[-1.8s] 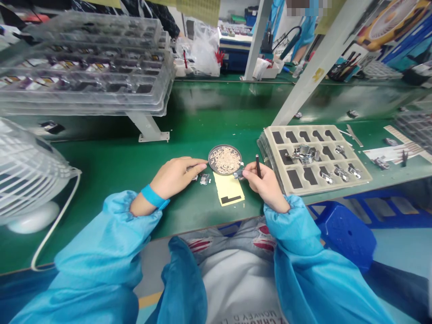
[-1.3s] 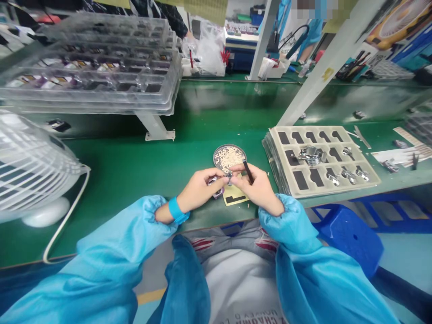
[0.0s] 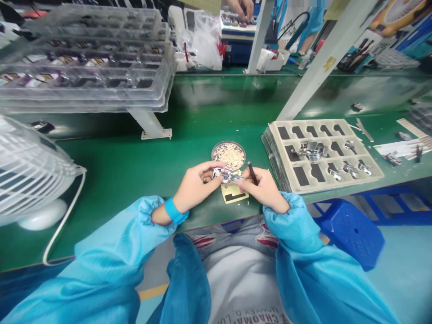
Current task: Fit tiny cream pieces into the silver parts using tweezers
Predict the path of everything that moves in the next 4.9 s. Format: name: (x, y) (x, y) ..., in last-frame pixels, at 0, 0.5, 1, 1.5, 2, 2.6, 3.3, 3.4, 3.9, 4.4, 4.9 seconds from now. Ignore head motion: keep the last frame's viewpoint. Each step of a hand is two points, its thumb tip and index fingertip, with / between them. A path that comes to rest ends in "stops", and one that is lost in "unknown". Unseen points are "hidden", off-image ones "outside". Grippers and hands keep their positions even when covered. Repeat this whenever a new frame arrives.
black tweezers: (252, 174) (256, 172) (253, 172) (246, 171) (259, 171) (245, 174) (248, 171) (250, 170) (248, 173) (251, 177) (269, 170)
purple and white housing: (219, 175) (220, 177) (215, 178) (213, 176) (215, 174) (221, 174) (225, 173) (226, 172) (229, 174) (233, 175) (201, 130)
small silver metal plate: (231, 176) (235, 177) (231, 178) (228, 174) (235, 178) (224, 176) (227, 174) (227, 173) (229, 176) (213, 149) (202, 131)
left hand: (226, 178)/(226, 166) (227, 178)/(226, 169) (223, 179)/(230, 171) (221, 178)/(229, 168) (226, 178)/(221, 171) (215, 168)/(226, 166) (227, 182)/(230, 166) (229, 182)/(230, 165) (230, 181)/(229, 175) (226, 178)/(233, 174) (197, 131)/(198, 124)
right hand: (235, 182)/(242, 184) (238, 181)/(244, 180) (236, 182)/(238, 180) (236, 180)/(233, 177) (239, 180)/(239, 178) (227, 182)/(231, 187) (230, 177)/(237, 181) (229, 177)/(239, 173) (229, 178)/(235, 176) (231, 181)/(233, 176) (275, 165)/(262, 167)

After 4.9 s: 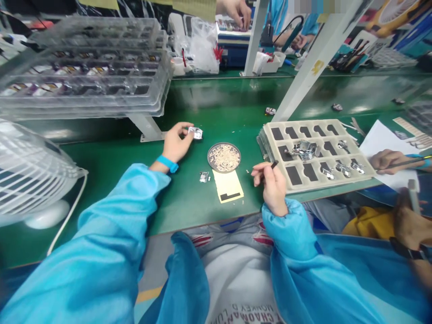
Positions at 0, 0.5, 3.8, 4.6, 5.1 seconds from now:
black tweezers: (266, 170) (254, 176) stops
purple and white housing: (196, 133) (187, 122) (187, 122) (187, 122) hidden
small silver metal plate: (197, 133) (189, 125) hidden hidden hidden
small silver metal plate: (205, 177) (204, 177) (223, 186) stops
left hand: (193, 134)/(194, 127) (207, 186)/(210, 173) unknown
right hand: (267, 165)/(255, 167) (244, 180)/(244, 180) unknown

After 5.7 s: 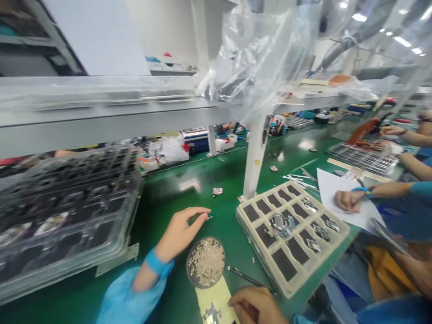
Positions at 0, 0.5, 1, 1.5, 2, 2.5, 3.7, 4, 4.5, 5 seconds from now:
black tweezers: (250, 279) (239, 278) (238, 274) (232, 300) (231, 302) (236, 301) (238, 302) (237, 302) (238, 315) (235, 313)
purple and white housing: (217, 192) (214, 192) (182, 240) outside outside outside outside outside outside outside
left hand: (205, 216)/(210, 214) (219, 197)/(214, 188) (184, 243)/(185, 228) (204, 323)/(209, 306) outside/(213, 309) outside/(216, 308) outside/(216, 307) outside/(216, 306) outside/(216, 309) outside/(219, 302)
right hand: (238, 305)/(231, 305) (254, 282)/(238, 267) (240, 283)/(240, 280) (228, 311)/(227, 302) (228, 310)/(229, 304) (229, 310)/(227, 306) (232, 314)/(229, 307) (232, 313)/(229, 306) (234, 322)/(232, 322) (227, 322)/(226, 317)

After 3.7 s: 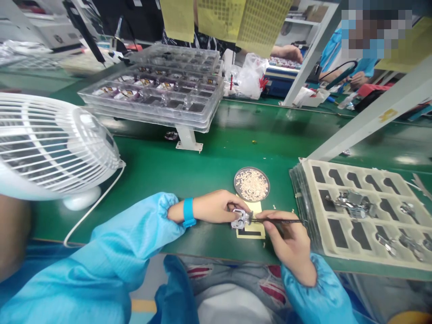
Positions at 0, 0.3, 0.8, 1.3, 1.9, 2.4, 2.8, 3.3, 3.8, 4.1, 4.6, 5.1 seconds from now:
black tweezers: (278, 221) (276, 220) (276, 227) (276, 224) (278, 214) (265, 216) (270, 218) (272, 213) (269, 212) (270, 211) (272, 211) (273, 214)
purple and white housing: (239, 219) (240, 218) (237, 219) (244, 220) (246, 216) (237, 199) (234, 197) (246, 200) (251, 205) (251, 206) (253, 205) (254, 208)
small silver metal plate: (249, 218) (249, 218) (249, 218) (249, 218) (249, 218) (247, 213) (258, 212) (252, 205) (253, 206) stops
left hand: (237, 218)/(250, 213) (238, 221)/(251, 213) (240, 221)/(251, 214) (242, 229)/(255, 212) (247, 225)/(261, 213) (244, 203)/(240, 192) (246, 190)/(241, 192) (246, 207)/(253, 192) (247, 213)/(257, 197) (249, 215)/(258, 199) (255, 216)/(259, 196) (254, 213)/(258, 204)
right hand: (266, 224)/(269, 218) (266, 223)/(268, 218) (269, 229)/(270, 227) (262, 225)/(267, 221) (268, 214)/(273, 213) (253, 216)/(253, 209) (256, 216)/(261, 216) (256, 211)/(263, 223) (256, 210)/(256, 219) (257, 211)/(258, 220) (256, 211)/(263, 202) (257, 210)/(257, 207)

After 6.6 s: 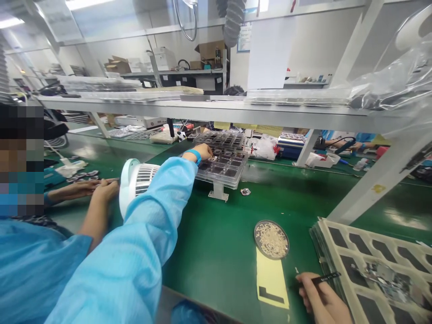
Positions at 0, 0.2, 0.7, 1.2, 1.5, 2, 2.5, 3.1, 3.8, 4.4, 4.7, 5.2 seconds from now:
black tweezers: (321, 279) (324, 280) (297, 284) (291, 282) (322, 286) (305, 284) (308, 286) (304, 283) (412, 273) (381, 260) (311, 279) (305, 267)
purple and white housing: (212, 158) (213, 156) (264, 254) (264, 262) (263, 259) (265, 264) (266, 265) (267, 264) (264, 257) (268, 264) (269, 284) (268, 266)
small silver metal plate: hidden hidden hidden hidden hidden hidden hidden hidden (375, 267) (369, 266) (295, 272) (283, 260)
left hand: (213, 157)/(214, 155) (213, 159)/(213, 154) (268, 249)/(271, 244) (264, 263)/(272, 260) (269, 265)/(272, 260) (267, 263)/(272, 260) (267, 265)/(272, 259) (271, 257)/(277, 255) (274, 260)/(271, 252) (278, 262)/(273, 262) (283, 269)/(281, 284) (272, 253)/(276, 264)
right hand: (304, 277)/(297, 279) (303, 277)/(298, 277) (288, 285)/(287, 280) (285, 285)/(286, 283) (299, 280)/(302, 278) (289, 280)/(288, 275) (290, 280)/(289, 274) (290, 280)/(288, 278) (383, 266)/(395, 265) (382, 270)/(365, 248) (292, 279)/(297, 264) (286, 263)/(287, 271)

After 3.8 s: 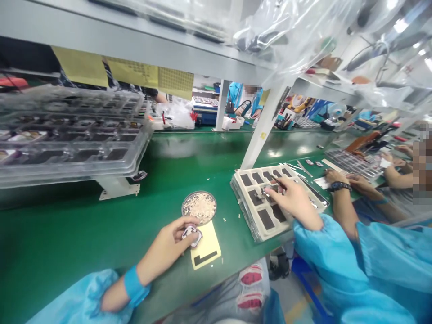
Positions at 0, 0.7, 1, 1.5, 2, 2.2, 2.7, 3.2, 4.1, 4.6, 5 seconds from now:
black tweezers: (278, 186) (266, 188) (230, 229) (227, 220) (220, 229) (221, 227) (223, 226) (223, 226) (218, 225) stops
purple and white housing: (192, 236) (196, 240) (197, 260) (196, 243) (200, 234) stops
small silver metal plate: (265, 193) (261, 195) (218, 233) (209, 227) (202, 233) (202, 233) (204, 234) (204, 234) (200, 231) stops
left hand: (201, 233)/(199, 225) (204, 233)/(202, 233) (206, 238)/(210, 249) (196, 229)/(204, 234) (195, 247)/(206, 222) (196, 246)/(206, 221) (202, 244)/(206, 221) (202, 246)/(207, 222) (196, 229)/(203, 220) (202, 239)/(204, 223) (201, 242)/(204, 224)
right hand: (268, 190)/(272, 185) (267, 194)/(259, 184) (216, 240)/(219, 224) (211, 229)/(214, 233) (204, 236)/(212, 245) (207, 234)/(216, 245) (207, 233)/(216, 245) (206, 234)/(215, 245) (203, 231)/(207, 222) stops

